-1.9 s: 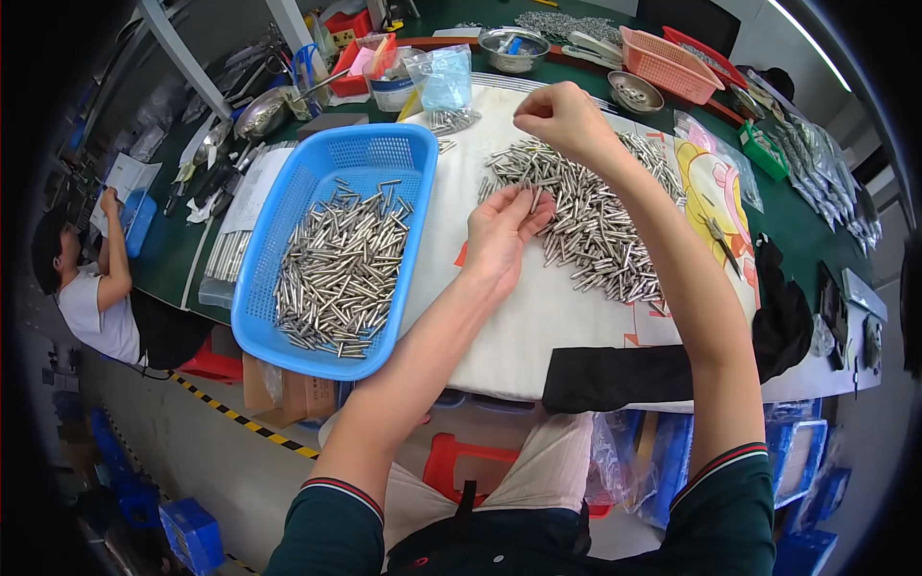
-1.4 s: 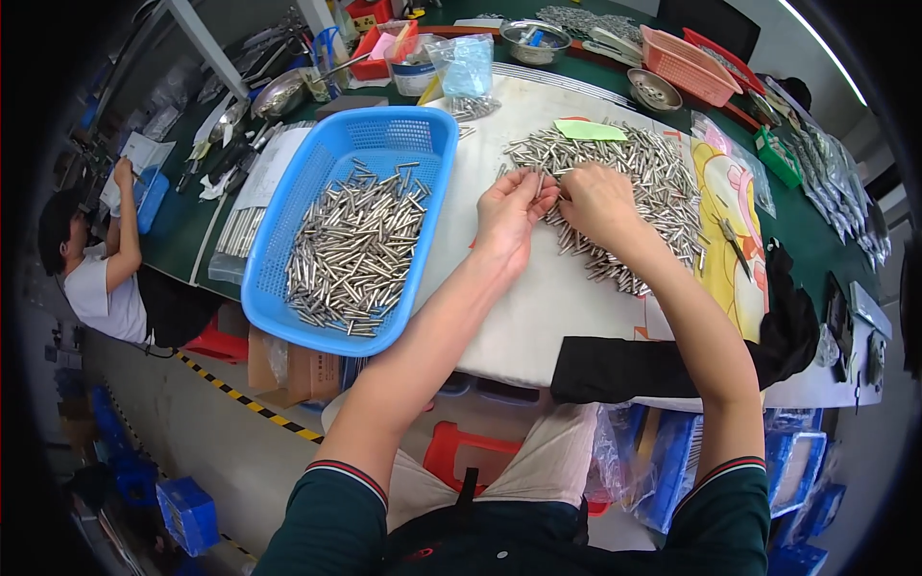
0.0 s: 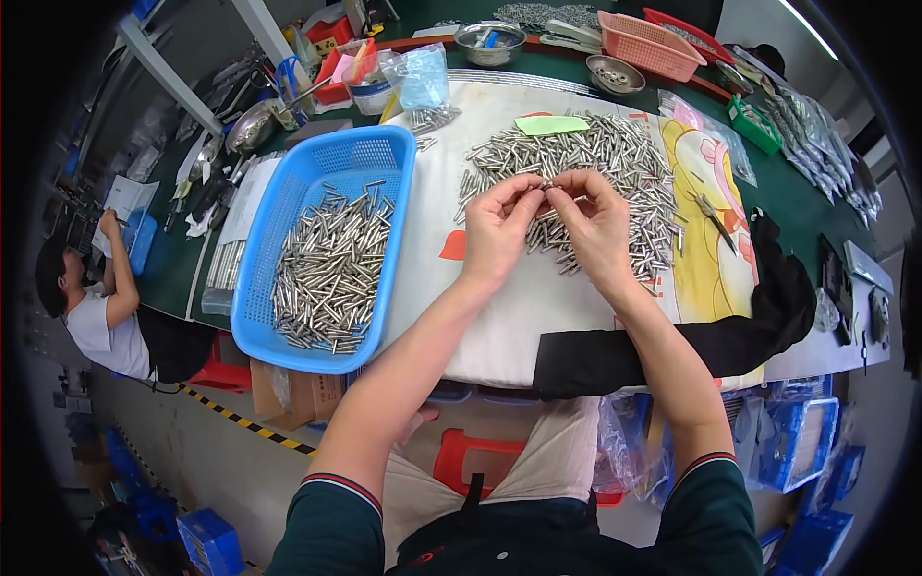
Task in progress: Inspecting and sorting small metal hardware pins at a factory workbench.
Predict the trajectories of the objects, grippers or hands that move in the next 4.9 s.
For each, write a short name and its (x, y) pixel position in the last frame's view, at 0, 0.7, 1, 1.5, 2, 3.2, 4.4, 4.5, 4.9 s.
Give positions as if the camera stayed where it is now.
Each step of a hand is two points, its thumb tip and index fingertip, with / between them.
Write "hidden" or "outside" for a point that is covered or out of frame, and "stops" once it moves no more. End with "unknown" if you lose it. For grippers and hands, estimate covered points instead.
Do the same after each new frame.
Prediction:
small bunch of metal pins: (546, 186) (544, 191) (542, 189) (540, 193) (544, 210) hidden (565, 216) stops
left hand: (535, 192)/(543, 181) (533, 197)/(542, 183) (534, 196)/(542, 184) (537, 199)/(540, 176) (548, 220)/(540, 169) (570, 266)/(569, 198) (565, 232)/(579, 221) stops
right hand: (549, 192)/(551, 186) (548, 198)/(556, 187) (549, 197)/(550, 182) (549, 196)/(549, 185) (550, 210)/(545, 208) (545, 227)/(564, 257) (544, 208)/(565, 230) (543, 212)/(566, 232) (541, 211)/(571, 238)

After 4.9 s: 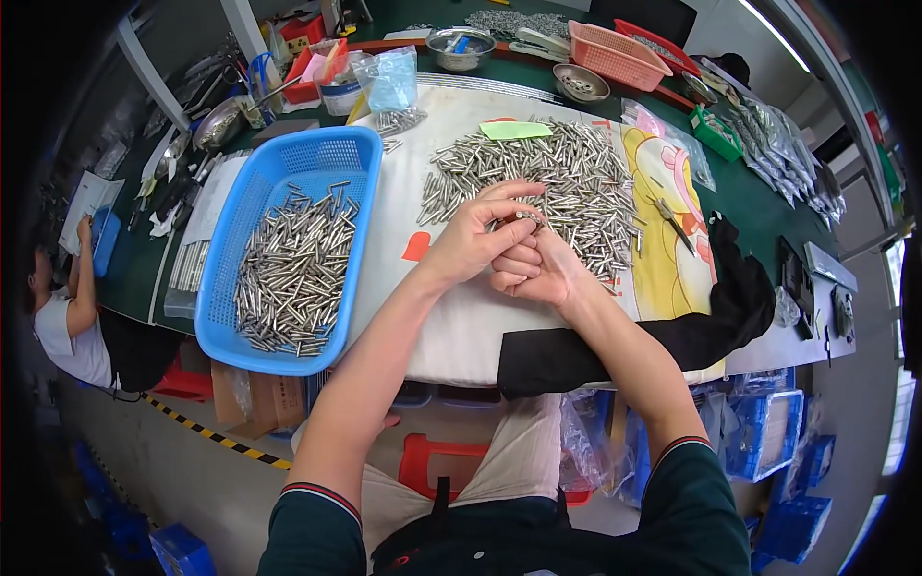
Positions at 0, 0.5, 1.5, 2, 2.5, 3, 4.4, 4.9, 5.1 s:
small bunch of metal pins: (526, 216) (524, 216) (334, 209) hidden hidden hidden hidden hidden hidden
left hand: (526, 229)/(539, 223) (523, 227)/(537, 222) (481, 176)/(491, 169) (508, 201)/(504, 189) (305, 303)/(321, 294) (295, 266)/(318, 245) (499, 259)/(484, 227) (487, 219)/(491, 206) (488, 209)/(491, 200)
right hand: (502, 213)/(531, 239) (502, 212)/(531, 240) (297, 177)/(336, 194) (543, 175)/(534, 181) (536, 183)/(529, 190) (538, 185)/(533, 192) (550, 217)/(568, 198) (526, 204)/(529, 193) (529, 203)/(534, 196)

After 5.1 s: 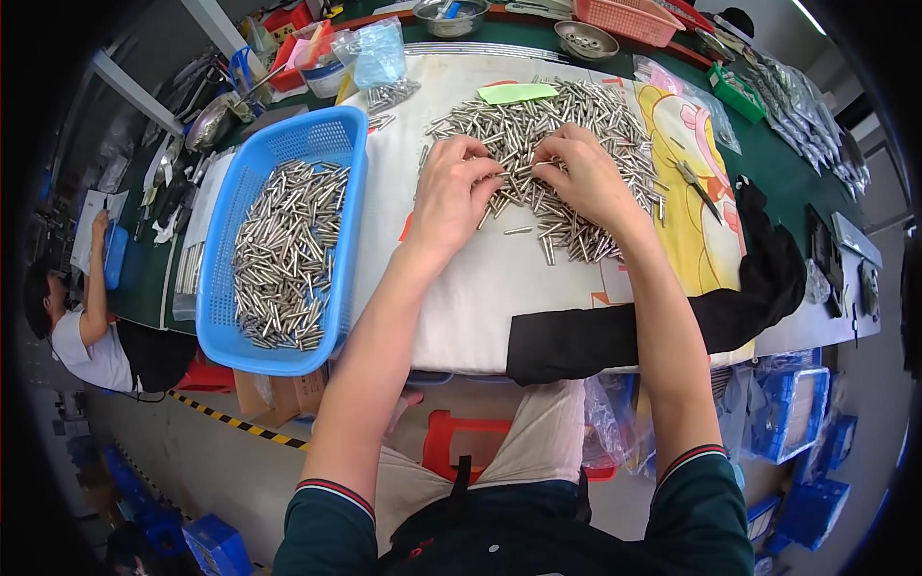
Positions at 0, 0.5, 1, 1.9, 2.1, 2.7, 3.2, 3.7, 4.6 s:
left hand: (490, 181)/(492, 170) (493, 184)/(496, 175) (449, 259)/(450, 248) (448, 261)/(451, 252) (439, 258)/(440, 254) (459, 239)/(463, 234) stops
right hand: (536, 171)/(541, 162) (531, 177)/(535, 170) (517, 229)/(517, 228) (499, 210)/(499, 207) (499, 214)/(499, 211) (496, 216)/(499, 219) (487, 224)/(490, 224) stops

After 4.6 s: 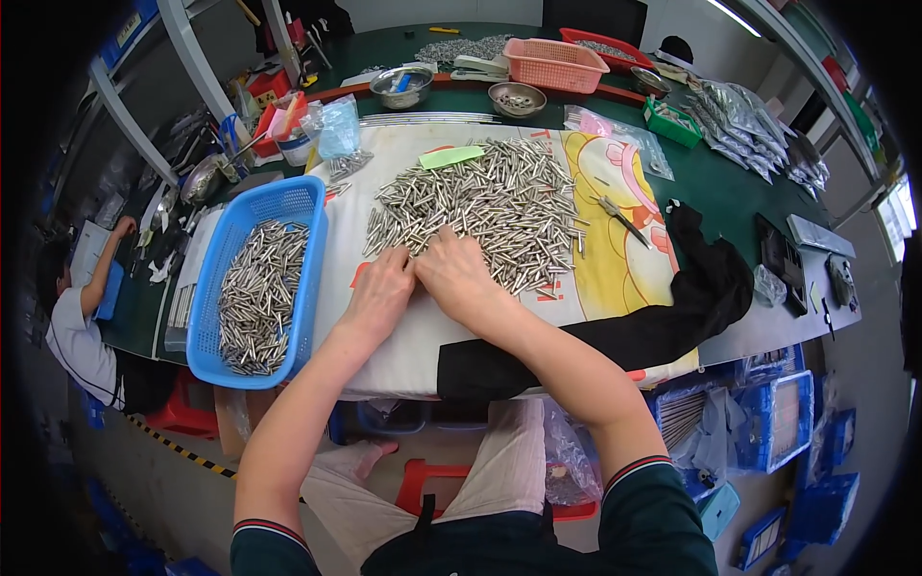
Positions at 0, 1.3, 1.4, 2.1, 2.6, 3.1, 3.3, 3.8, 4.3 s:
small bunch of metal pins: hidden (417, 223) (417, 223) (416, 219) (418, 221) (418, 220) (417, 219) (425, 237) (431, 246)
left hand: (402, 279)/(404, 275) (406, 228)/(406, 220) (406, 229)/(405, 220) (405, 225)/(411, 218) (404, 227)/(414, 218) (405, 227)/(416, 217) (406, 225)/(418, 220) (416, 235)/(425, 236) (420, 241)/(433, 241)
right hand: (430, 273)/(432, 273) (419, 228)/(413, 215) (420, 228)/(413, 215) (417, 229)/(426, 224) (414, 231)/(431, 227) (413, 231)/(432, 227) (416, 229)/(431, 227) (424, 229)/(432, 232) (422, 233)/(431, 239)

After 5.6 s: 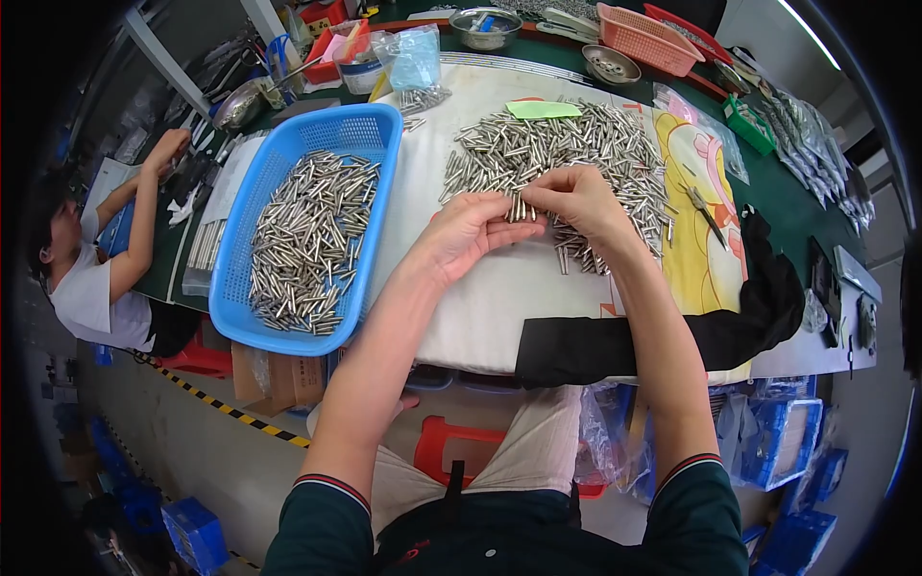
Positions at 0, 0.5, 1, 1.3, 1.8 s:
small bunch of metal pins: (521, 209) (528, 214) (529, 247) (525, 242) (517, 221)
left hand: (505, 197)/(520, 205) (517, 211)/(526, 217) (522, 240)/(536, 236) (526, 234)/(539, 219) (522, 220)/(531, 205)
right hand: (523, 192)/(524, 203) (517, 178)/(535, 212) (501, 217)/(525, 223) (501, 210)/(507, 217) (503, 189)/(495, 217)

